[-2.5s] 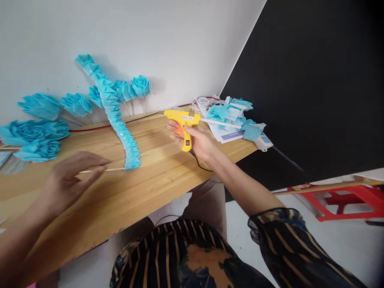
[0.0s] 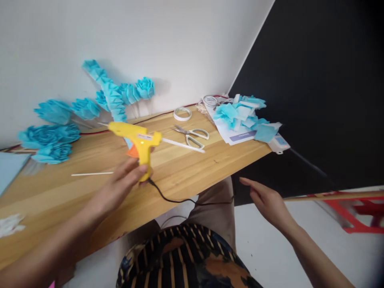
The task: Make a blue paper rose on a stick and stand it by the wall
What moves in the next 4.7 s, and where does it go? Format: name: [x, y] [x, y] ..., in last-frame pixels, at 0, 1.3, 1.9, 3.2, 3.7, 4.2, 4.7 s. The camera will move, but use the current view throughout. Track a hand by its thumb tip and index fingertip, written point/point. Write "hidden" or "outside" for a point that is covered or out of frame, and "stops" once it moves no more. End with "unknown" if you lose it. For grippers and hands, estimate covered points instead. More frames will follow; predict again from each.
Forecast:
yellow hot glue gun: [140, 142] [160, 140] [184, 157] [157, 145] [157, 147] [157, 150] [158, 151]
folded blue paper petal strip: [115, 104] [110, 113] [110, 113] [112, 115] [111, 115] [111, 117] [110, 119]
thin wooden stick: [95, 174] [109, 171] stops
left hand: [145, 166]/[152, 166] [110, 175]/[114, 169] [111, 175]/[115, 170] [110, 173]/[113, 168] stops
right hand: [249, 189]/[238, 179] [155, 138]/[157, 149] [182, 151]/[178, 165] [152, 144]/[148, 147] [152, 144]/[149, 149] [153, 149]/[154, 157] [151, 151]/[148, 152]

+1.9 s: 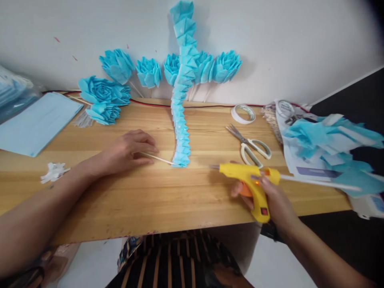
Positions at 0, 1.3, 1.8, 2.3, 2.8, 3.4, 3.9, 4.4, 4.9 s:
yellow hot glue gun: [252, 179] [219, 148] [219, 152] [217, 155] [216, 155] stops
folded blue paper petal strip: [181, 88] [181, 91] [180, 92] [178, 94] stops
right hand: [254, 171]/[235, 182] [216, 146]/[202, 144] [219, 147]/[203, 147] [216, 154]/[205, 159] [214, 155]/[198, 148] [211, 154]/[197, 151] stops

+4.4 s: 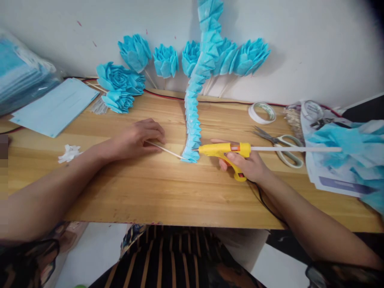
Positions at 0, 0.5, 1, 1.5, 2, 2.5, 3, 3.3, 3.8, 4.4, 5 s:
yellow hot glue gun: [229, 153] [228, 154] [228, 153] [244, 140] [254, 131] [252, 132] [249, 134] [240, 133] [231, 136] [232, 139] [230, 141]
folded blue paper petal strip: [195, 86] [196, 86] [198, 81] [197, 83] [198, 81] stops
thin wooden stick: [164, 150] [166, 150] [164, 149] [163, 149] [165, 148] [167, 146] [168, 145] stops
right hand: [224, 152]/[207, 148] [223, 152]/[207, 149] [221, 153]/[218, 166] [252, 126]/[232, 144] [264, 116]/[248, 129] [264, 117]/[246, 129] [259, 120]/[240, 137] [245, 118]/[228, 135] [234, 129]/[218, 137] [232, 133]/[214, 138] [230, 135]/[210, 142]

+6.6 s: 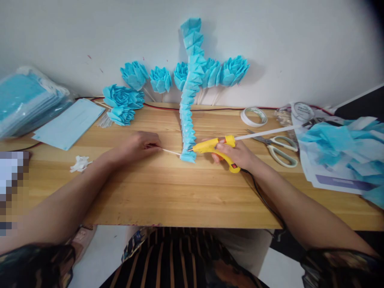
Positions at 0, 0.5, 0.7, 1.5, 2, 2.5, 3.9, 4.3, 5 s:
right hand: [214, 145]/[218, 162] [213, 145]/[210, 158] [213, 145]/[208, 156] [221, 138]/[211, 149] [221, 138]/[208, 146] [222, 139]/[209, 147] [221, 138]/[206, 144] [221, 138]/[209, 148] [230, 126]/[199, 152]

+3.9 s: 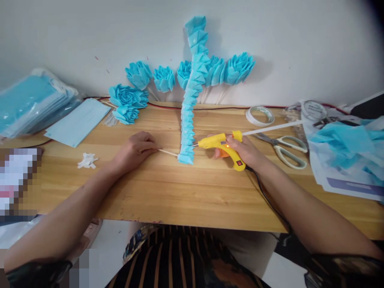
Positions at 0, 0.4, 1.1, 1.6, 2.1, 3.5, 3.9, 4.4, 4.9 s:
right hand: [224, 137]/[208, 143] [224, 137]/[211, 147] [233, 125]/[201, 151] [234, 129]/[203, 154] [234, 129]/[207, 148] [214, 142]/[213, 156] [213, 142]/[204, 145] [212, 143]/[216, 158] [224, 133]/[212, 141]

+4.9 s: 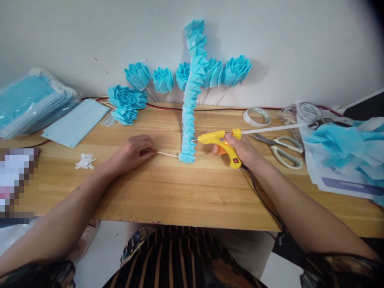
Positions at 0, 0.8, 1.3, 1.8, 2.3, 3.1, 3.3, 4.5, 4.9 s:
yellow hot glue gun: [223, 141] [222, 141] [221, 142] [221, 142] [221, 142] [221, 143] [221, 143] hidden [233, 125]
folded blue paper petal strip: [191, 94] [192, 93] [192, 94] [192, 93] [192, 92] [187, 134] [188, 135] [186, 139] [187, 140]

